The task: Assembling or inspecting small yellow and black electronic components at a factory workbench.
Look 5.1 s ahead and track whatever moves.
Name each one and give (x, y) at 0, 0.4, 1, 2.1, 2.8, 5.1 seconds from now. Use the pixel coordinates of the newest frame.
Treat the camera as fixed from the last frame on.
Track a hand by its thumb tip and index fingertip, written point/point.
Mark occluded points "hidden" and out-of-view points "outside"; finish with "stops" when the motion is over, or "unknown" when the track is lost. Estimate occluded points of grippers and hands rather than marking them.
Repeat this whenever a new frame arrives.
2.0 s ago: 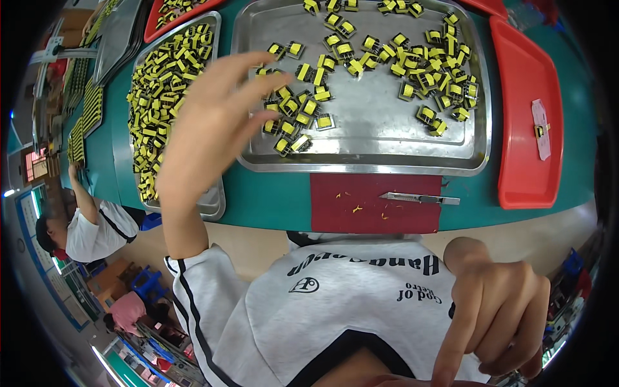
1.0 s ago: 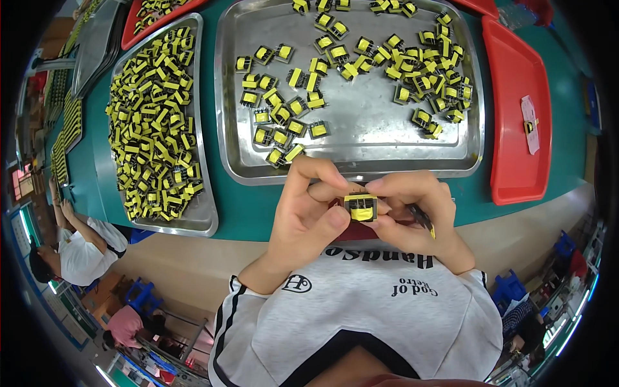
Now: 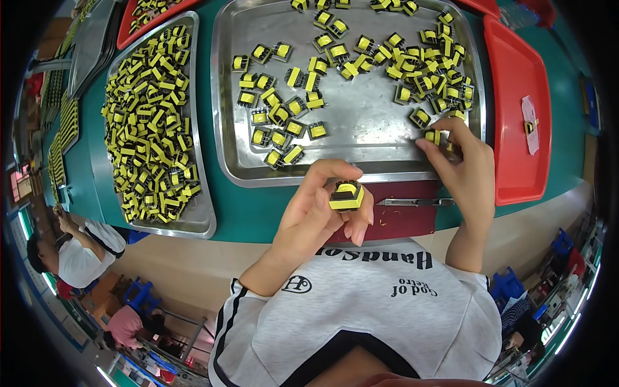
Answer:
black thread snips: (451, 148) (444, 228) (444, 142) (431, 222) (423, 234) (427, 276)
yellow and black transformer: (346, 196) (344, 201) (346, 213) hidden hidden hidden
yellow and black transformer: (434, 137) (389, 219) (366, 223) (342, 204) (346, 203) (326, 224)
yellow and black transformer: (420, 117) (420, 117) (420, 117) (373, 230) (370, 221) (363, 228)
left hand: (320, 193)/(354, 169) (349, 205)/(366, 177) (344, 223)/(374, 204) (359, 223)/(363, 187) (348, 198)/(365, 188) (374, 255)/(355, 209)
right hand: (424, 145)/(440, 131) (381, 249)/(396, 203) (408, 151)/(428, 112) (391, 219)/(376, 209) (380, 225)/(383, 204) (376, 244)/(388, 225)

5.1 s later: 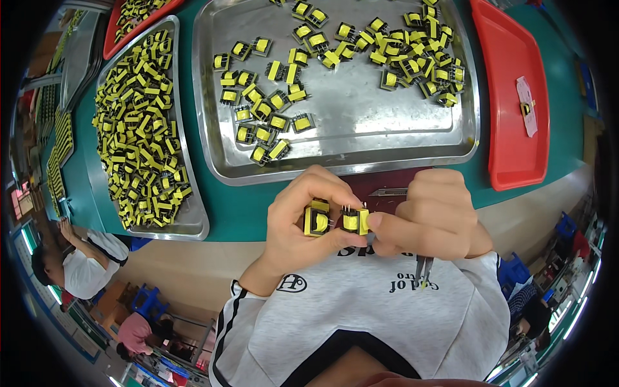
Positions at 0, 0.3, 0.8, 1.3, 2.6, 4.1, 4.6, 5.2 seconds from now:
black thread snips: (424, 269) (418, 276) (413, 126) (414, 114) hidden (428, 124) (418, 125) (425, 172)
yellow and black transformer: (316, 219) (312, 213) (303, 221) hidden hidden hidden hidden hidden
yellow and black transformer: (355, 221) (349, 211) (309, 201) (308, 213) hidden hidden hidden hidden
yellow and black transformer: (389, 79) (389, 79) (389, 79) (395, 90) (342, 200) (301, 212) hidden hidden
yellow and black transformer: hidden hidden hidden hidden hidden (341, 210) hidden (77, 101)
left hand: (368, 249)/(346, 202) (366, 241)/(342, 196) (287, 212)/(311, 188) (294, 202)/(311, 200) (325, 199)/(350, 164) (321, 223)/(333, 184) unknown
right hand: (369, 237)/(379, 217) (377, 230)/(374, 222) (395, 117)/(389, 80) (392, 103)/(403, 83) (415, 102)/(441, 60) (411, 123)/(422, 100) (419, 133)/(427, 106) (416, 121)/(433, 110)

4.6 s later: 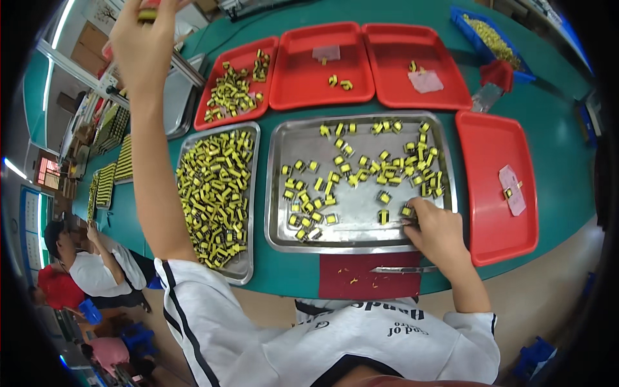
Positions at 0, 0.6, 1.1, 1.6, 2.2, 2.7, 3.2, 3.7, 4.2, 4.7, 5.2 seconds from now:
black thread snips: (410, 222) (406, 248) (399, 280) (388, 281) hidden hidden (430, 379) (419, 354) (370, 338) (405, 252) (384, 293)
yellow and black transformer: (147, 14) (250, 169) (334, 268) hidden hidden hidden hidden hidden hidden hidden hidden
yellow and black transformer: (407, 211) (409, 210) (359, 271) (356, 271) (348, 265) (345, 266) (341, 270) (335, 271) (334, 268) (332, 265) (334, 261)
left hand: outside outside (344, 274)/(351, 242) (345, 265)/(356, 254) (336, 265)/(353, 245) (331, 265)/(350, 246) (327, 268)/(346, 249) (318, 270)/(339, 251) unknown
right hand: (412, 227)/(417, 207) (408, 218)/(420, 209) (362, 282)/(364, 257) (362, 276)/(357, 261) (430, 330)/(425, 345) (398, 336)/(401, 337) (337, 368)/(340, 380) (366, 367)/(342, 386) (351, 354)/(344, 351) (373, 255)/(366, 245) (428, 272)/(391, 318)

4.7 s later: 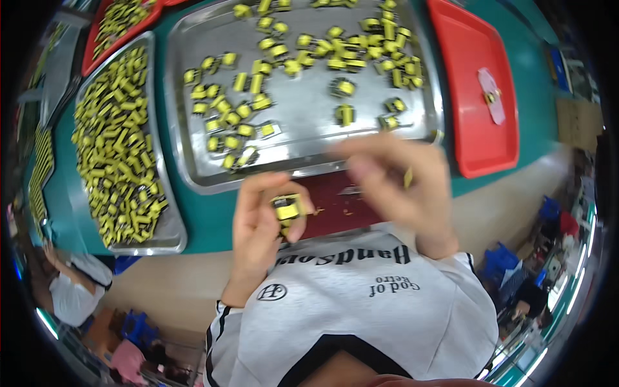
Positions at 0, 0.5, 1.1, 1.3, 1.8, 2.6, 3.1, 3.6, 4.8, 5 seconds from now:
black thread snips: (404, 177) (423, 292) (413, 286) (410, 284) hidden hidden hidden (419, 219) (377, 243) (381, 208)
yellow and black transformer: (287, 207) (288, 199) (286, 209) (291, 207) (295, 207) (299, 210) (299, 208) (295, 201) (297, 190) (296, 192)
yellow and black transformer: (345, 115) (345, 115) (345, 115) (345, 115) (345, 115) (345, 115) (345, 115) (345, 115) (322, 198) (320, 203)
left hand: (266, 215)/(281, 172) (265, 198)/(282, 171) (266, 206)/(282, 185) (269, 205)/(288, 185) (273, 209)/(292, 187) (275, 212)/(295, 182) (277, 212)/(294, 180) (274, 206)/(292, 176) (300, 208)/(305, 150) (299, 207)/(307, 160)
right hand: (351, 184)/(337, 170) (513, 256)/(436, 329) (286, 334)/(277, 350) (402, 289)/(372, 332) (402, 342)/(375, 369) (442, 316)/(413, 341) (491, 275)/(469, 297) (477, 171)/(468, 216) (334, 214)/(339, 205) (327, 212)/(337, 185)

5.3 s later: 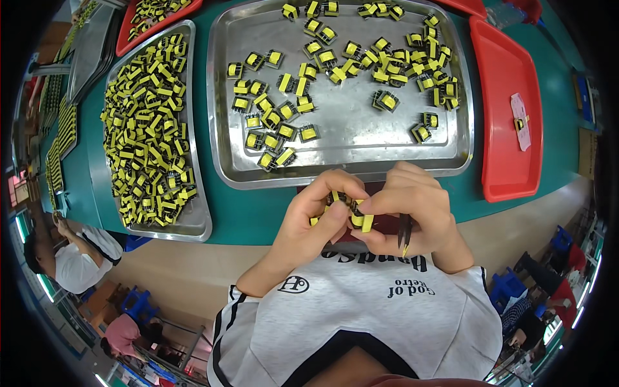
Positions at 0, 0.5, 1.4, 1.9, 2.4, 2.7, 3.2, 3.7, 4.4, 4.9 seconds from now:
black thread snips: (404, 233) (441, 155) (412, 230) (402, 235) (419, 229) (405, 217) (416, 211) (417, 209) (418, 243) (417, 212)
yellow and black transformer: (361, 218) (343, 211) (332, 208) (339, 209) (321, 208) (313, 222) (302, 221) (303, 218) (308, 218) (314, 219)
yellow and black transformer: (421, 133) (420, 135) (361, 214) (363, 217) (365, 233) (355, 228) (348, 218) (343, 211) stops
left hand: (348, 207)/(358, 186) (316, 199)/(366, 200) (350, 217)/(366, 189) (360, 223)/(371, 197) (340, 233)/(362, 186) (351, 240)/(362, 208) (337, 214)/(355, 204) (342, 216)/(347, 193) (349, 219)/(348, 194) (360, 236)/(354, 195)
right hand: (358, 229)/(366, 205) (429, 155)/(426, 123) (377, 211)/(374, 195) (365, 222)/(366, 202) (372, 255)/(359, 213) (373, 234)/(350, 216) (363, 229)/(374, 214) (363, 221)/(374, 207) (365, 217)/(376, 210) (366, 213)/(371, 204)

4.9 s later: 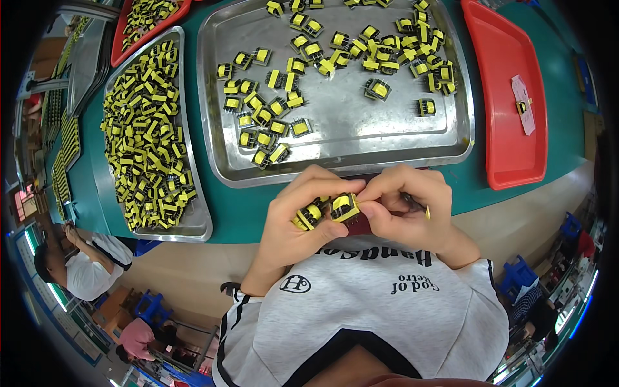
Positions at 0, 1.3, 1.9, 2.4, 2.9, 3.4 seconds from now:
black thread snips: (415, 204) (415, 190) (393, 200) (405, 192) (417, 188) hidden
yellow and black transformer: (309, 215) (310, 213) (306, 216) (319, 212) (327, 205) hidden
yellow and black transformer: (343, 207) (343, 209) (335, 198) (355, 202) (369, 200) (320, 179)
left hand: (356, 230)/(349, 189) (357, 234)/(350, 189) (340, 212)/(341, 182) (354, 214)/(360, 188) (368, 216)/(376, 189) (311, 177)/(331, 160)
right hand: (363, 206)/(366, 197) (360, 202)/(367, 192) (355, 199)/(361, 196) (367, 193)/(380, 178) (378, 191)/(386, 172) (459, 80)/(445, 51)

